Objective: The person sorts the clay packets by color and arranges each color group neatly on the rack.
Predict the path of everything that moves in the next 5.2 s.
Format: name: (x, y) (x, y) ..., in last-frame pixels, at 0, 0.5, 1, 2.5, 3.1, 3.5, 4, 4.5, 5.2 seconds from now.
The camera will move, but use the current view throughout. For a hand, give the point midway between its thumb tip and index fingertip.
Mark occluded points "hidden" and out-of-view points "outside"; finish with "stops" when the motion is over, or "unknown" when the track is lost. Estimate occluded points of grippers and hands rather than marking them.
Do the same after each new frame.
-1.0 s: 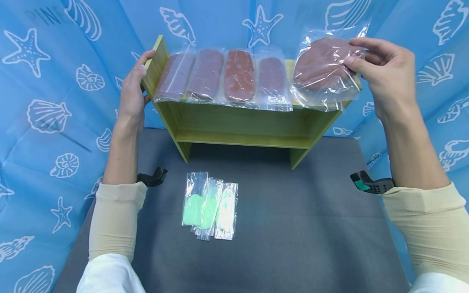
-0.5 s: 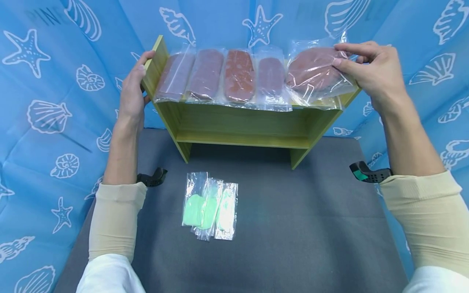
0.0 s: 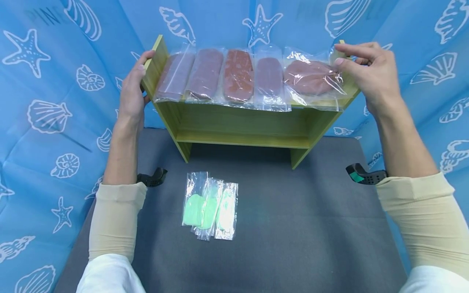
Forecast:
left hand: (153, 59) (151, 58) (147, 72) (179, 164) (184, 184) (184, 196) (189, 208) (192, 209) (202, 206)
right hand: (343, 56) (348, 57) (353, 63) (354, 69) stops

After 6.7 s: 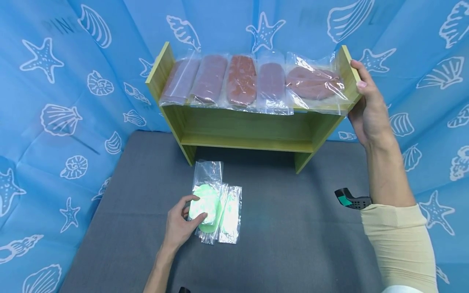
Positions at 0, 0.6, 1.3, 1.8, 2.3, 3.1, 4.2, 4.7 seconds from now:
short green clay packet: (205, 198) (209, 191) (200, 169) (201, 155) (200, 143) (199, 133) (200, 129) (200, 129)
left hand: (208, 207) (208, 206) (201, 186) (202, 169) (199, 153) (194, 146) (195, 155) (200, 178)

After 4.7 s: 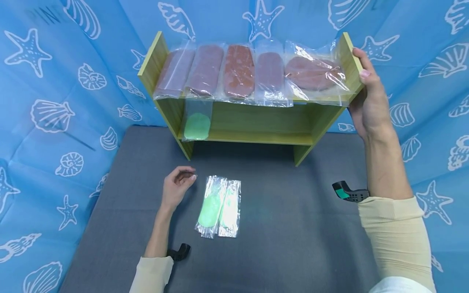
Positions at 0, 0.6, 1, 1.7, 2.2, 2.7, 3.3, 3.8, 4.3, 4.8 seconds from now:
oblong green clay packet: (210, 208) (210, 208) (210, 208) (212, 207) (212, 206) (209, 201) (212, 197) (211, 196) (204, 187) (193, 169)
left hand: (198, 173) (201, 193) (207, 204) (215, 210) (216, 211) (216, 208) (218, 207) (214, 204) (209, 200) (199, 184)

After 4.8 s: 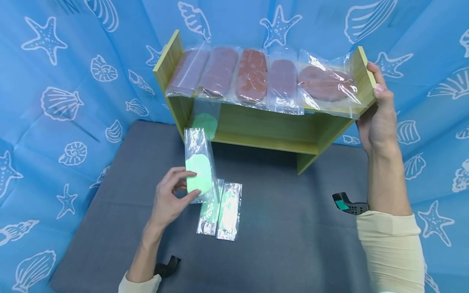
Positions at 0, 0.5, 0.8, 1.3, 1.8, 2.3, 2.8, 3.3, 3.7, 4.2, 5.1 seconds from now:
oblong green clay packet: (199, 168) (204, 156) (208, 149) (217, 139) (224, 133) (227, 132) (229, 132) (228, 129) stops
left hand: (202, 184) (205, 167) (207, 159) (216, 149) (225, 139) (231, 138) (233, 140) (231, 138) (231, 137) (228, 140) (212, 170)

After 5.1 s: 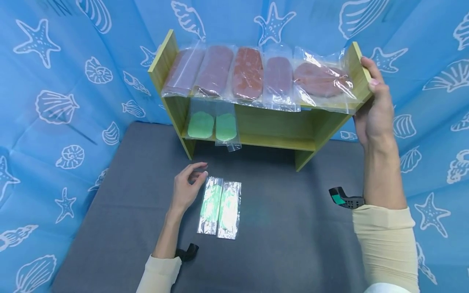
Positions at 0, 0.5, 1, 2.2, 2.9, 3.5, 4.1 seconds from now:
long green clay packet: (210, 206) (210, 206) (210, 206) (211, 205) (211, 202) (213, 199) (216, 193)
left hand: (211, 169) (210, 183) (208, 196) (216, 203) (214, 201) (215, 201) (218, 200)

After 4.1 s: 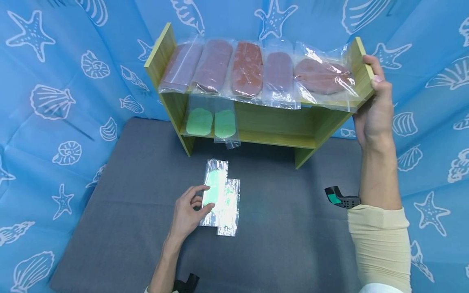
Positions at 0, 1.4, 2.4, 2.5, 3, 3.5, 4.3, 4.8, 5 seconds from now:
long green clay packet: (214, 191) (231, 173) (240, 142) (241, 140) (245, 131) (249, 128) (252, 124) stops
left hand: (217, 197) (230, 181) (241, 149) (242, 147) (244, 136) (248, 131) (250, 125) (244, 124) (242, 127)

